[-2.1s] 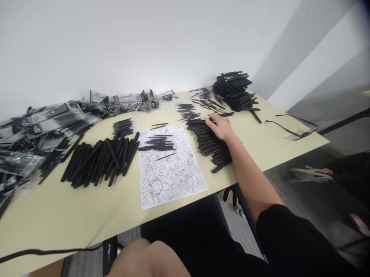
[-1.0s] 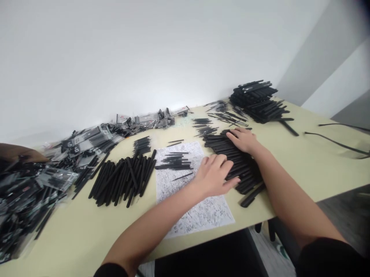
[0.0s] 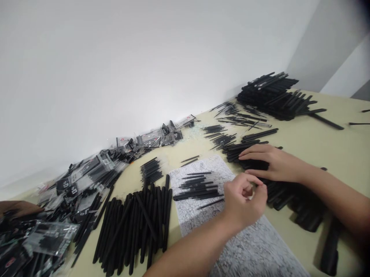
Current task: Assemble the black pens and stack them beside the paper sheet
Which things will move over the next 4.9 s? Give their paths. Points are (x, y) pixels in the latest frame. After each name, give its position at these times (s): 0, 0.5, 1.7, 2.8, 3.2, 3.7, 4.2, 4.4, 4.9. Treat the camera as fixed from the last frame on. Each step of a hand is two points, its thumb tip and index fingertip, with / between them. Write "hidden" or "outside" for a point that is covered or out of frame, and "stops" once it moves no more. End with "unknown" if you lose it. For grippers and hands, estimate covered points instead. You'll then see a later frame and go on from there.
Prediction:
black pen barrel: hidden hidden (245, 173) (244, 172) (241, 171) (245, 174) (243, 176) (242, 176) (236, 172)
black pen front section: hidden hidden hidden (266, 173) (266, 172) (268, 174) (267, 176) (267, 177) (256, 171)
left hand: (268, 188)/(264, 190) (292, 203)/(272, 200) (275, 194)/(258, 176) (242, 168)/(249, 184) (248, 170)/(250, 187) (257, 173)/(258, 187) (255, 174)/(258, 189) (253, 172)/(257, 186) (244, 165)/(250, 189)
right hand: (247, 169)/(239, 161) (249, 164)/(244, 160) (253, 173)/(236, 167) (253, 177)/(248, 163) (254, 174)/(250, 168) (257, 177)/(254, 173) (255, 181)/(252, 173) (253, 180)/(250, 172) (250, 173)/(246, 168)

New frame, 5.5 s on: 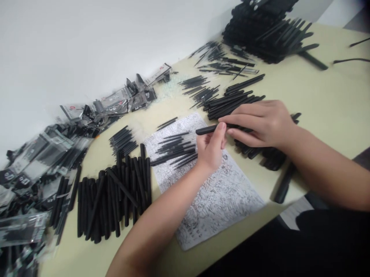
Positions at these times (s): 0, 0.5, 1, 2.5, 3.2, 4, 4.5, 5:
left hand: (225, 121)/(220, 145) (225, 121)/(220, 143) (221, 122)/(220, 143) (214, 123)/(219, 144) (211, 122)/(221, 144) stops
right hand: (227, 131)/(219, 125) (226, 131)/(220, 123) (226, 131)/(226, 124) (229, 128)/(233, 127) (230, 131)/(227, 126) stops

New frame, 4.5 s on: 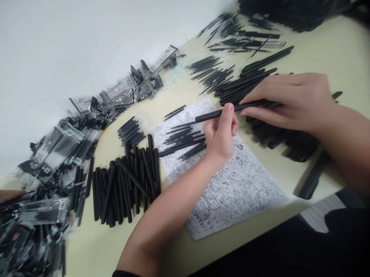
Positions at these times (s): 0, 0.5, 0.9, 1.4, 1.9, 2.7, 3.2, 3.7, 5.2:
black pen barrel: (213, 115) (214, 115) (213, 115) (212, 114) (212, 114) (207, 121) (206, 135) (205, 135) (204, 144)
black pen front section: (261, 104) (260, 105) (266, 106) (265, 104) (264, 105) (268, 99) (270, 112) (258, 121) (300, 79)
left hand: (226, 104)/(233, 130) (223, 106)/(233, 127) (220, 106)/(231, 126) (224, 103)/(234, 129) (223, 102)/(235, 129) (221, 102)/(239, 118) (217, 104)/(236, 106) (214, 105)/(238, 108) (211, 120)/(231, 102)
right hand: (244, 113)/(244, 107) (246, 112)/(244, 109) (244, 117)/(248, 106) (248, 116)/(242, 105) (249, 116)/(237, 105) (254, 114)/(250, 102) (250, 120)/(249, 114) (240, 132)/(233, 122) (280, 89)/(277, 84)

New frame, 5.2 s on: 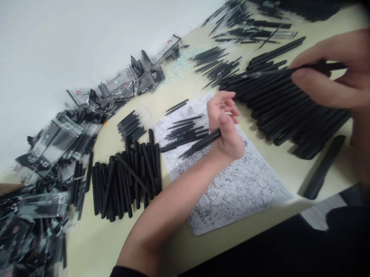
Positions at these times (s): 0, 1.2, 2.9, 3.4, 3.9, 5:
black pen barrel: (208, 139) (274, 186) (274, 195) (274, 194) (284, 208) (287, 213)
black pen front section: (315, 69) (256, 108) hidden hidden hidden hidden
thin pen refill: (254, 75) (214, 114) (181, 118) stops
left hand: (219, 113)/(238, 94) (330, 191)/(276, 167) (328, 199)/(276, 171) (330, 200)/(277, 172) (327, 210)/(283, 179) (330, 228)/(291, 189)
right hand: (293, 80)/(288, 76) (235, 114)/(237, 105) (225, 134)/(218, 133) unknown

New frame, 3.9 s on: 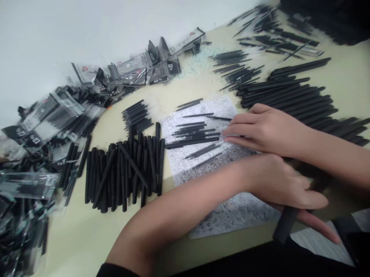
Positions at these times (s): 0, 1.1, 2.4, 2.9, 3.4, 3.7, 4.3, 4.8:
black pen front section: hidden hidden (367, 93) (353, 101) (365, 92) (362, 98) (331, 108) (286, 123)
thin pen refill: hidden hidden (271, 110) (263, 118) (271, 111) (272, 115) (260, 119) (250, 126)
left hand: (333, 233)/(288, 195) (335, 252)/(295, 206) (203, 113)/(225, 96) (204, 115)/(229, 96) (200, 113)/(228, 98) (200, 112)/(231, 99) (209, 116)/(241, 102) (219, 118)/(253, 105)

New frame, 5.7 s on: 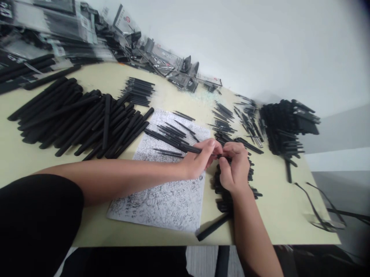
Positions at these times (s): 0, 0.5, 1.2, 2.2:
black pen front section: (223, 156) (214, 152) stops
black capped pen: (213, 227) (213, 227) (219, 228) (229, 206)
right hand: (221, 158)/(223, 150) (222, 157)/(233, 150) (207, 233)/(198, 226) (233, 178)/(230, 175)

